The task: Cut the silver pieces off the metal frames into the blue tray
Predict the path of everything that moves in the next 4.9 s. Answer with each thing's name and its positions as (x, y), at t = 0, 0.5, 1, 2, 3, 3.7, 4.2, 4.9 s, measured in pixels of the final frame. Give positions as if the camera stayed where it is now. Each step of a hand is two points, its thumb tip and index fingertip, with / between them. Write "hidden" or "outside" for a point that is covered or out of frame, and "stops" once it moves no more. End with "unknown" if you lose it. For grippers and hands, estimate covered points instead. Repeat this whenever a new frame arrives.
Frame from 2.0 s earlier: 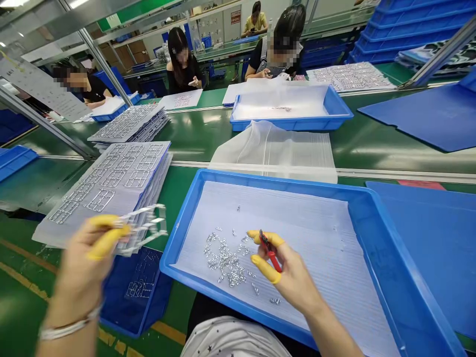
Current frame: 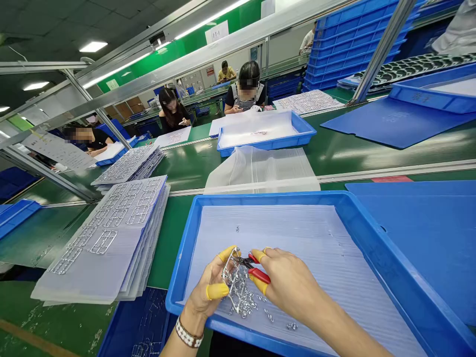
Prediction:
red-handled cutters: (252, 266) (253, 266) (253, 267) (245, 276) (246, 275) (246, 276) (248, 286) (245, 281)
silver metal frame: (234, 281) (234, 279) (234, 277) (229, 274) (231, 272) (232, 271) (225, 266) (225, 266)
left hand: (226, 290)/(233, 250) (229, 292)/(235, 249) (229, 294)/(236, 250) (217, 271)/(230, 247) (227, 282)/(229, 245) (227, 286)/(229, 244) (212, 265)/(223, 240) (214, 271)/(223, 239)
right hand: (259, 270)/(255, 263) (259, 271)/(256, 266) (258, 271)/(257, 267) (249, 282)/(246, 268) (252, 282)/(251, 274) (252, 282)/(253, 276) (256, 293)/(253, 282) (250, 287)/(250, 279)

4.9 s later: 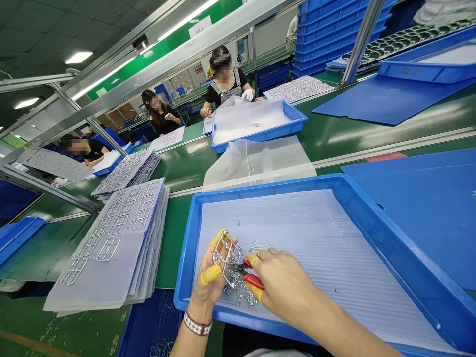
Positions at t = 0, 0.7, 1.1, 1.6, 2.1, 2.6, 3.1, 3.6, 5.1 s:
red-handled cutters: (248, 273) (255, 262) (252, 261) (251, 261) (261, 258) (259, 256) (260, 246) (252, 256) (246, 266)
silver metal frame: (227, 260) (223, 260) (224, 261) (226, 262) (232, 257) (256, 297) (232, 271) (231, 262) (230, 259)
left hand: (216, 265)/(223, 234) (207, 260)/(221, 237) (212, 260)/(224, 237) (217, 262)/(225, 238) (240, 280)/(212, 232) (229, 295)/(255, 257) (225, 280)/(240, 244) (236, 280)/(238, 240) (235, 281)/(234, 240)
right hand: (252, 278)/(253, 270) (260, 267)/(260, 258) (256, 266)/(257, 258) (257, 266)/(258, 262) (246, 264)/(252, 265) (262, 263)/(260, 265) (257, 254)/(251, 239) (255, 260)/(255, 254) (250, 270)/(248, 264)

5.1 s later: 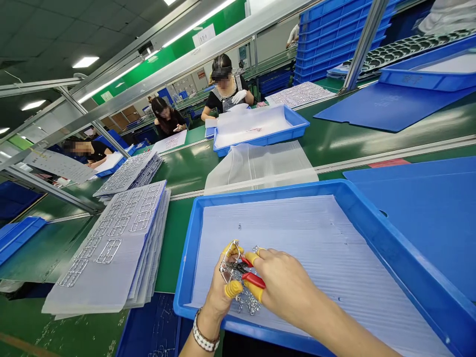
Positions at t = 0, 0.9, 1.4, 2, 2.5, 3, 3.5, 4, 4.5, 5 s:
red-handled cutters: (248, 272) (249, 271) (251, 269) (268, 269) (267, 270) (264, 279) (247, 275) (251, 281) stops
silver metal frame: (231, 264) (232, 262) (230, 261) (228, 258) (204, 264) (204, 276) (211, 268) (221, 267) stops
left hand: (237, 287)/(236, 245) (241, 287)/(236, 244) (233, 285)/(234, 244) (226, 268)/(229, 241) (191, 256)/(209, 242) (204, 304)/(204, 251) (209, 287)/(208, 244) (214, 279)/(215, 242) (219, 281)/(217, 241) (219, 281)/(216, 241)
right hand: (251, 275)/(250, 270) (252, 277)/(250, 270) (258, 274)/(258, 272) (261, 272)/(257, 267) (257, 274)/(257, 268) (264, 282)/(256, 264) (248, 276)/(241, 257) (253, 281)/(244, 264) (255, 282)/(247, 264) (253, 281)/(248, 269)

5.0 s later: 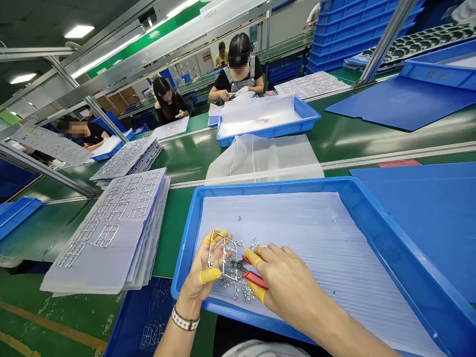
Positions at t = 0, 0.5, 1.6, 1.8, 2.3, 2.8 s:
red-handled cutters: (249, 271) (249, 273) (250, 262) (251, 263) (262, 264) (252, 257)
silver metal frame: (224, 256) (225, 257) (227, 262) (229, 265) (217, 261) (223, 262)
left hand: (220, 271)/(217, 232) (222, 275)/(219, 233) (222, 282)/(223, 236) (225, 286)/(226, 238) (204, 270)/(214, 236) (216, 269)/(220, 237)
right hand: (253, 272)/(249, 260) (253, 274)/(251, 267) (255, 266)/(252, 253) (257, 267)/(255, 259) (266, 267)/(260, 253) (248, 261)/(243, 250)

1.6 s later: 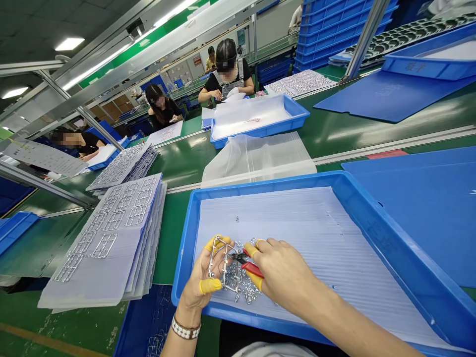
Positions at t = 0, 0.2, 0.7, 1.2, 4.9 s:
red-handled cutters: (248, 263) (248, 264) (259, 263) (249, 258) (296, 253)
silver metal frame: (224, 264) (226, 267) (214, 264) (220, 265) hidden
silver metal frame: (103, 245) (103, 245) (103, 245) (103, 245) (76, 246)
left hand: (219, 285)/(219, 238) (222, 288)/(222, 240) (201, 274)/(210, 239) (213, 272)/(216, 240) (74, 234)/(70, 238)
right hand: (252, 266)/(249, 254) (254, 267)/(253, 259) (263, 267)/(257, 253) (245, 261)/(240, 250) (284, 254)/(282, 241)

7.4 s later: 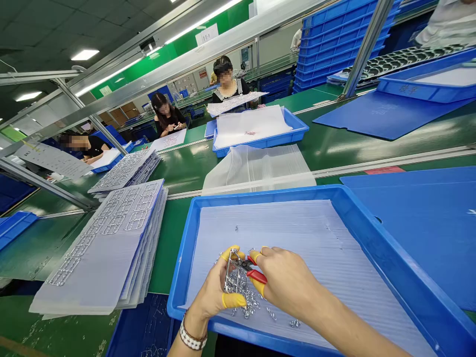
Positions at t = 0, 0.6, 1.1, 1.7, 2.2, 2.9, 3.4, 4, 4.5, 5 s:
red-handled cutters: (251, 269) (254, 270) (247, 285) (247, 284) (257, 287) (253, 287) (251, 287) (255, 273) stops
silver metal frame: (236, 280) (236, 276) (235, 271) (236, 272) (231, 269) (231, 269) (232, 270) (231, 273) stops
left hand: (242, 307)/(238, 248) (239, 306)/(237, 249) (235, 304)/(234, 246) (240, 302)/(234, 246) (224, 287)/(228, 241) (227, 291)/(227, 241) (229, 290)/(227, 240) (224, 292)/(230, 243) (223, 295)/(230, 243) (232, 299)/(232, 244)
right hand: (259, 273)/(256, 267) (261, 276)/(257, 265) (254, 287)/(253, 279) (257, 287)/(256, 282) (264, 291)/(262, 283) (261, 290)/(260, 282) (261, 290)/(260, 285) (262, 279)/(262, 269) (260, 277)/(260, 269) (265, 278)/(262, 273)

